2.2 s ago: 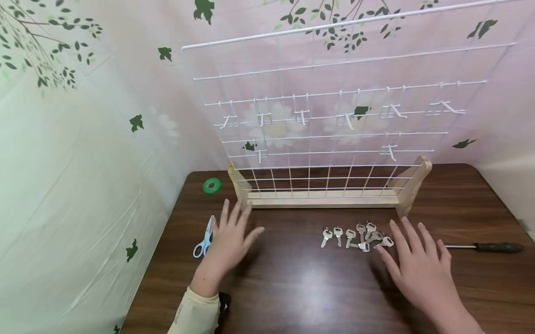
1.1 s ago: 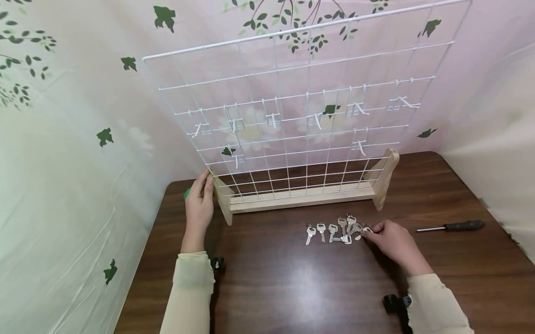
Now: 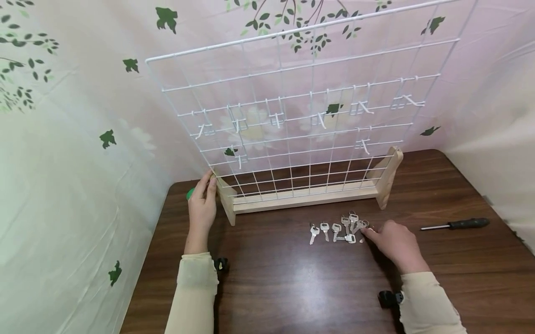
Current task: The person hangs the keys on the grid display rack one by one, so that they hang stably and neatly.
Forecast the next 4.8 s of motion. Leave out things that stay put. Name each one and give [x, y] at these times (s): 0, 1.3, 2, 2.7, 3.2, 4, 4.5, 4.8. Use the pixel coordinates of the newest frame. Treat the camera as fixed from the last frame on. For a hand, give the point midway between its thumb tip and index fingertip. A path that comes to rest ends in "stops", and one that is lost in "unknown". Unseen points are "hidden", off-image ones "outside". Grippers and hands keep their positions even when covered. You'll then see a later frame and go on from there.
silver key with ring: [366, 237] [376, 241] [345, 235] [273, 206] [230, 175] [210, 155] [214, 153] [212, 148]
right hand: [379, 238] [380, 241] [345, 231] [271, 200] [227, 167] [209, 147] [214, 145] [227, 148]

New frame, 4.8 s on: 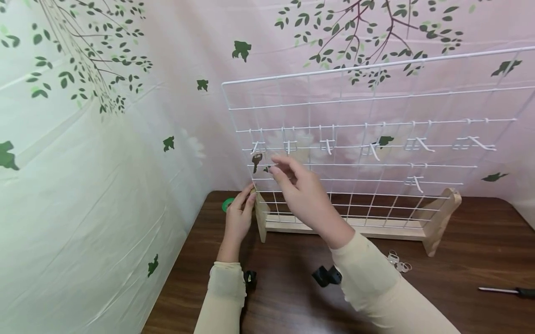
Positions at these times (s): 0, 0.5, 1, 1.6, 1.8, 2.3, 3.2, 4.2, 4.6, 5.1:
silver key with ring: [404, 267] [404, 267] [404, 267] [404, 267] [404, 267] [403, 266] [401, 266] [403, 274] [403, 275] [388, 263]
right hand: [274, 164] [339, 206] [389, 232] [423, 265] [419, 270] [407, 271] [407, 268] [406, 273] [406, 273] [387, 255]

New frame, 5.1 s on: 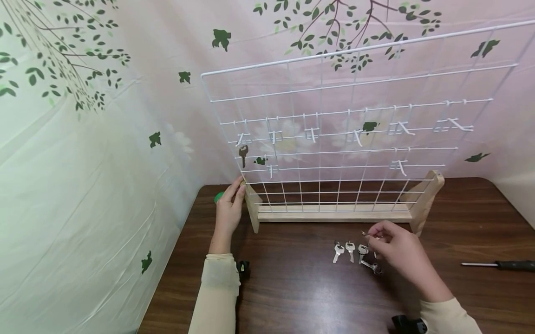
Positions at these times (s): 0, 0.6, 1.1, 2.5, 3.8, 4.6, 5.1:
silver key with ring: [374, 247] [328, 225] [295, 208] [276, 190] [273, 181] stops
right hand: [374, 240] [329, 219] [295, 198] [279, 180] [371, 203] [393, 237] [389, 244]

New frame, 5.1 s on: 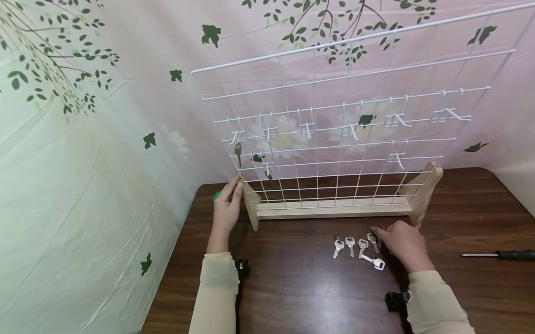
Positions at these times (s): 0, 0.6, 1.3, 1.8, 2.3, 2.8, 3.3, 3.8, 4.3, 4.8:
silver key with ring: [379, 238] [382, 240] [374, 223] [368, 210] [320, 184] [280, 170] [273, 159] [275, 154] [272, 151] [272, 151]
right hand: [388, 238] [388, 239] [394, 237] [377, 213] [322, 184] [276, 163] [271, 151] [272, 147] [312, 158] [387, 199]

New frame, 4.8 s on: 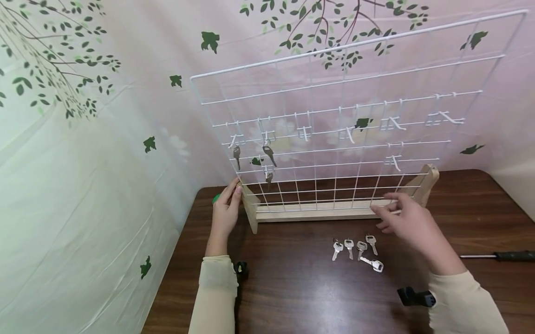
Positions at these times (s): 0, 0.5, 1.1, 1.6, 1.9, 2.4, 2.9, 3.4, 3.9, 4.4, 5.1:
silver key with ring: [371, 243] [371, 243] [372, 244] [372, 245] [373, 246] [371, 247] [358, 232] [337, 210] [322, 192] [311, 167] [307, 158]
right hand: [384, 201] [381, 238] [377, 246] [380, 248] [379, 248] [376, 245] [361, 229] [339, 203] [320, 185] [310, 160] [307, 152]

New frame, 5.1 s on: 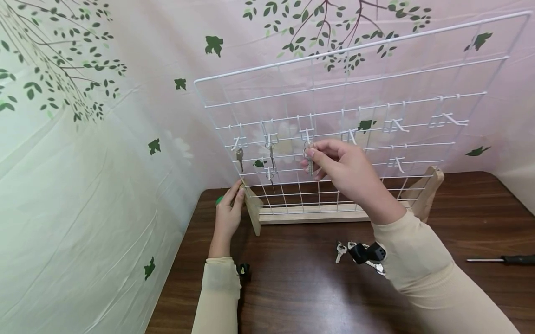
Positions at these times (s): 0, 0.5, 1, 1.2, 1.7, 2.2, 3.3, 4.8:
silver key with ring: [340, 252] [340, 252] [340, 252] [340, 252] [340, 252] [340, 252] [337, 247] [322, 227]
right hand: [310, 154] [310, 147] [327, 158] [340, 174] [360, 213] [350, 256] [344, 256] [323, 225]

